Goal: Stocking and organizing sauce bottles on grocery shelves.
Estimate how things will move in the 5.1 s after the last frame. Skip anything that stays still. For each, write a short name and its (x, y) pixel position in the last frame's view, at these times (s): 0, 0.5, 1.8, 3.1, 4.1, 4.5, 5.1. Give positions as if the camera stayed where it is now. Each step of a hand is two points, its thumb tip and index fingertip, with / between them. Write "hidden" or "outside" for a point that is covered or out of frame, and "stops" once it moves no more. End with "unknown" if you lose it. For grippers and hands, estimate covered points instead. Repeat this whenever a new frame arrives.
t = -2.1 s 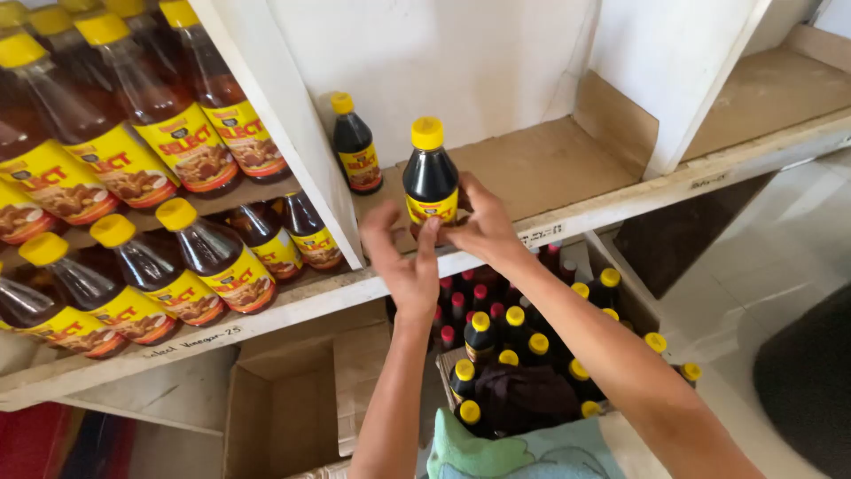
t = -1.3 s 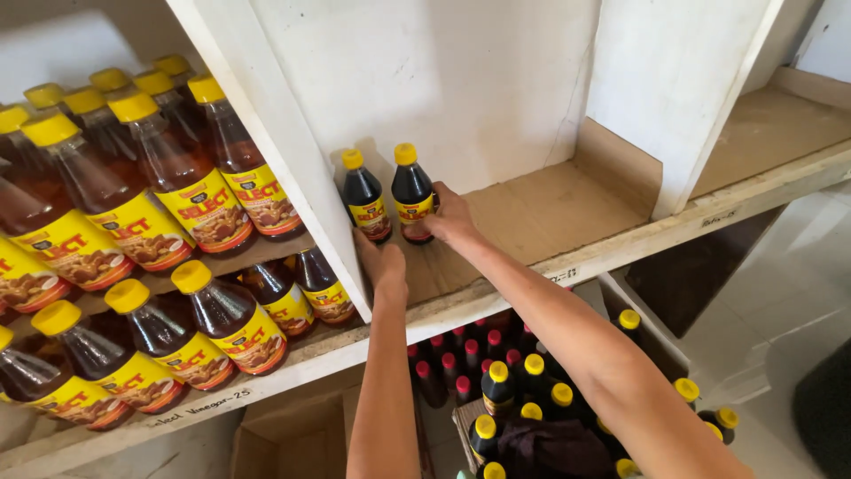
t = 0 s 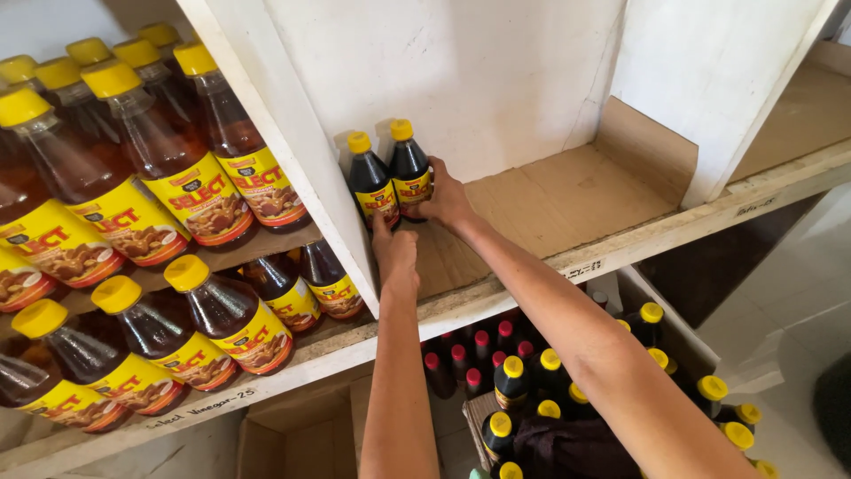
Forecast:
small yellow-capped soy sauce bottle: (497, 436) (497, 436) (497, 436) (479, 387) (604, 446) (572, 381) (587, 380)
dark maroon wiping cloth: (564, 447) (564, 447) (564, 447) (567, 377) (582, 385) (582, 397) (588, 397)
left hand: (413, 235)/(376, 208) (412, 236)/(375, 209) (479, 431)/(447, 386) (492, 405)/(461, 376) (542, 451)/(573, 418) (564, 409)/(530, 369) (571, 417)/(541, 369)
right hand: (409, 211)/(428, 157) (412, 213)/(437, 159) (539, 381)/(574, 383) (592, 341)/(579, 330) (565, 359)/(539, 384) (565, 334)/(535, 333) (578, 328)/(567, 319)

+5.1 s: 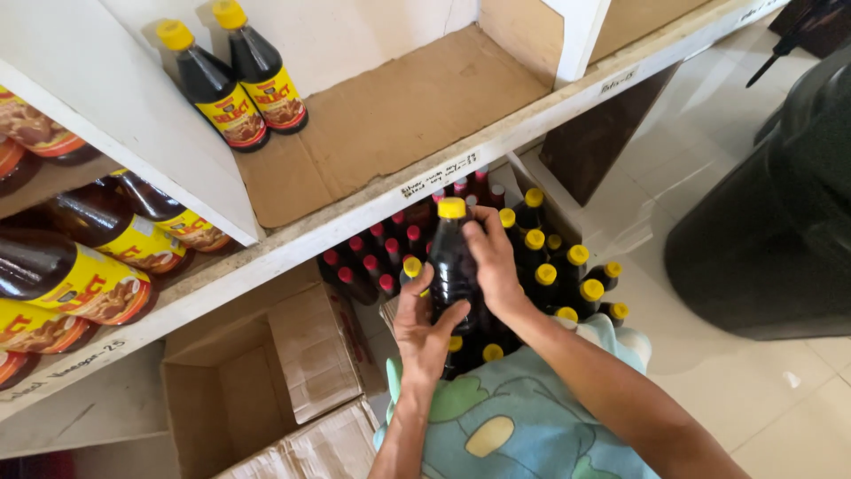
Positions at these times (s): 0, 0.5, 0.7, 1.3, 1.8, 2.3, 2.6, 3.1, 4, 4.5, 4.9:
small yellow-capped soy sauce bottle: (452, 266) (428, 267) (430, 268) (408, 268) (397, 265) (432, 262) (434, 253) (408, 233) (326, 88) (321, 72) (309, 67)
dark maroon wiping cloth: (476, 286) (444, 270) (442, 268) (462, 290) (480, 316) (487, 335) stops
left hand: (468, 307)/(438, 268) (456, 308)/(406, 255) (466, 306)/(409, 258) (454, 298)/(368, 259) (437, 284)/(357, 258) (447, 290)/(395, 260) (458, 305)/(409, 244) (450, 265)/(369, 238) (356, 170)/(299, 102) (360, 167)/(307, 123) (350, 154)/(295, 111)
right hand: (469, 222)/(461, 216) (428, 281)/(428, 251) (425, 290)/(421, 274) (448, 246)/(438, 249) (449, 271)/(450, 268) (420, 288)/(436, 226) (445, 276)/(436, 212) (422, 282)/(439, 189) (327, 115)/(334, 51) (321, 101)/(324, 38) (310, 107)/(329, 36)

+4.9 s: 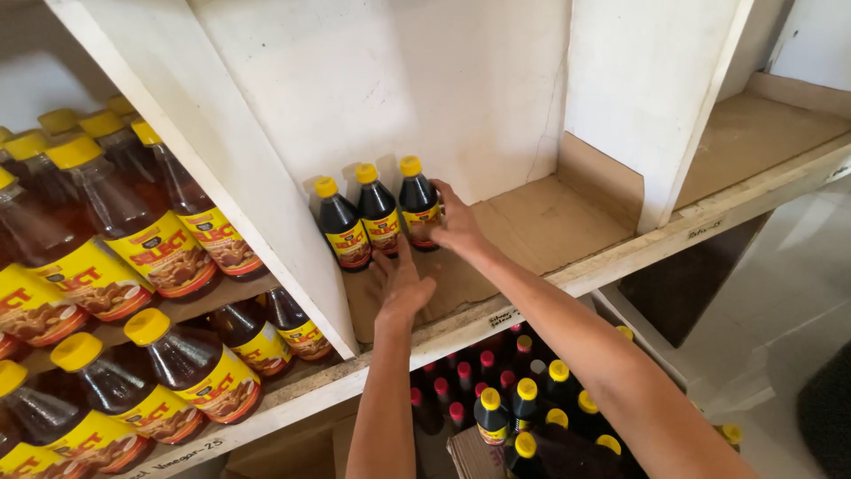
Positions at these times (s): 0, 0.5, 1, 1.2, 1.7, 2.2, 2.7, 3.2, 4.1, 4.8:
left hand: (439, 269)/(397, 233) (434, 282)/(398, 233) (441, 270)/(397, 236) (443, 269)/(397, 235) (438, 271)/(395, 234) (438, 272)/(393, 237) (434, 273)/(395, 235) (444, 280)/(421, 247) outside/(475, 469) outside/(474, 471)
right hand: (412, 232)/(431, 181) (412, 222)/(439, 191) (416, 228)/(433, 187) (416, 227)/(431, 185) (414, 232)/(434, 192) (414, 231)/(435, 198) (439, 224)/(454, 190) (504, 192)/(479, 217) (561, 408)/(576, 401) (575, 453)/(569, 437)

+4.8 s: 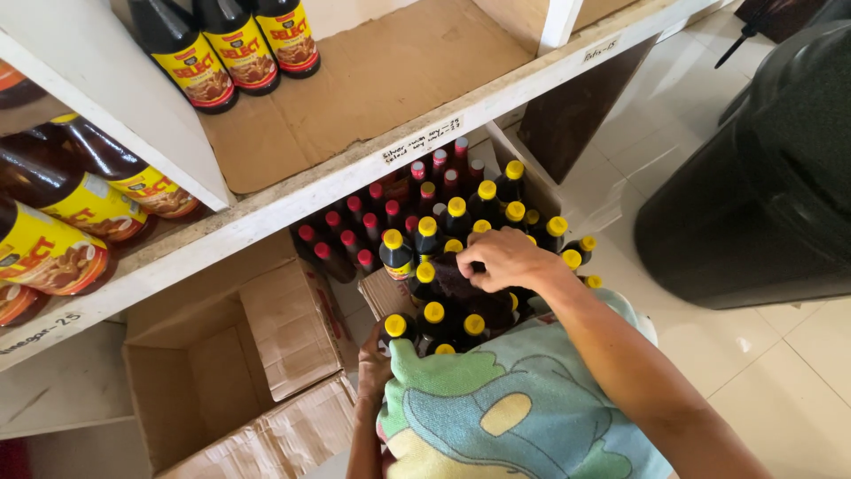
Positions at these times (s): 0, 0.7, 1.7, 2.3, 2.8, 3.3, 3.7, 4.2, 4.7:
small yellow-capped soy sauce bottle: (396, 335) (376, 310) (441, 251) (459, 261) (454, 247) (437, 249) (442, 257) (407, 275) (422, 269)
dark maroon wiping cloth: (472, 286) (464, 274) (431, 220) (424, 225) (470, 240) (457, 224) (458, 220) (403, 249) (447, 235)
left hand: (408, 346)/(391, 317) (393, 322)/(372, 311) (459, 269)/(436, 252) (470, 287)/(457, 262) (440, 275)/(425, 241) (450, 279)/(412, 249) (438, 283)/(422, 253) (441, 298)/(408, 261) (457, 284)/(404, 249)
right hand: (478, 282)/(472, 270) (461, 287)/(465, 249) (436, 238)/(432, 222) (461, 200)/(430, 211) (472, 201)/(450, 205) (449, 221)/(443, 193) (455, 218)/(441, 201) (414, 270)/(402, 241) (454, 222)/(442, 220)

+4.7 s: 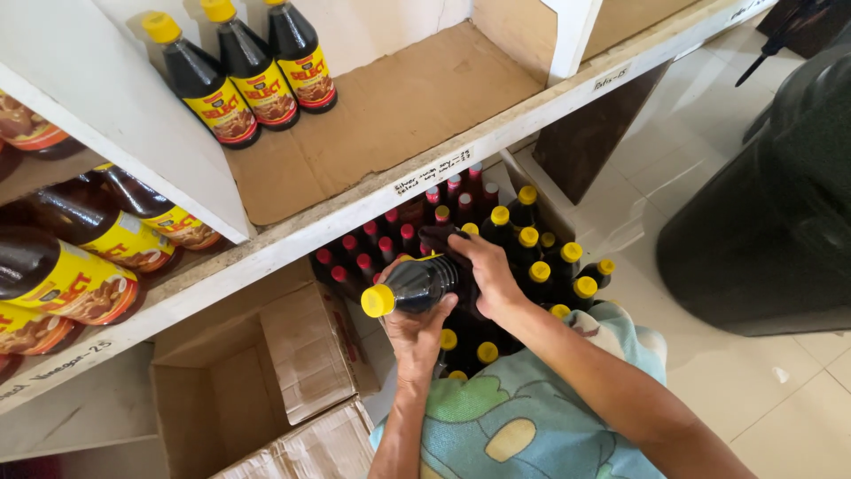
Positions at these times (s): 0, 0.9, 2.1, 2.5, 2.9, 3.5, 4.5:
small yellow-capped soy sauce bottle: (418, 285) (381, 293) (403, 271) (411, 249) (403, 211) (370, 112) (375, 61)
dark maroon wiping cloth: (448, 250) (441, 295) (481, 332) stops
left hand: (457, 299)/(405, 263) (417, 301)/(376, 278) (411, 304)/(376, 275) (431, 284)/(384, 259) (429, 246)/(371, 224) (368, 152)/(337, 126) (353, 144)/(338, 93)
right hand: (456, 237)/(444, 235) (443, 252)/(419, 262) (414, 322)/(417, 255) (421, 293)/(432, 210) (409, 252)/(427, 174) (364, 155)/(382, 96) (378, 95)/(385, 48)

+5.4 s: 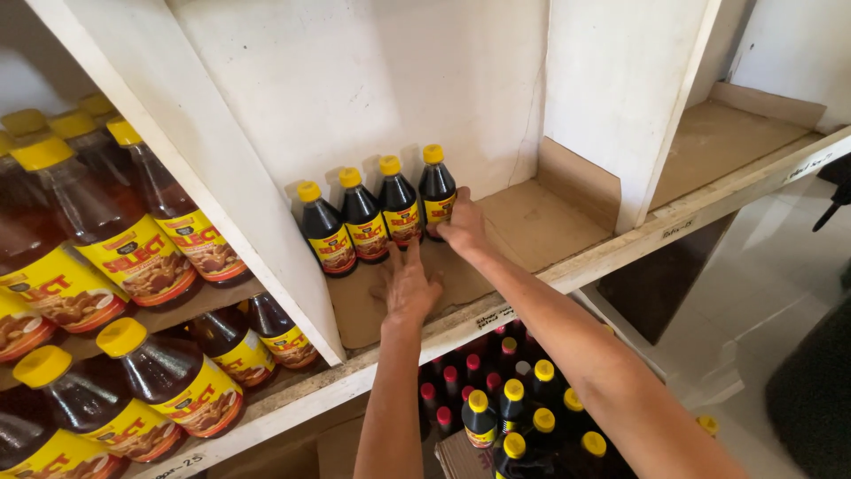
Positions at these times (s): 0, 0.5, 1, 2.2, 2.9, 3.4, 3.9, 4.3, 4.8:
dark maroon wiping cloth: (552, 463) (552, 463) (552, 463) (552, 463) (552, 463) (552, 463) (534, 466) (530, 451) (530, 454)
left hand: (441, 276)/(414, 237) (443, 277)/(415, 238) (443, 277)/(415, 237) (434, 276)/(409, 239) (465, 387)/(461, 377) (487, 476)/(469, 460) outside outside outside
right hand: (430, 225)/(455, 199) (430, 225)/(451, 194) (429, 222)/(449, 194) (444, 218)/(455, 189) (560, 311)/(546, 335) (525, 450)/(539, 445) (542, 470)/(544, 448) outside/(552, 434) (555, 469)/(545, 451)

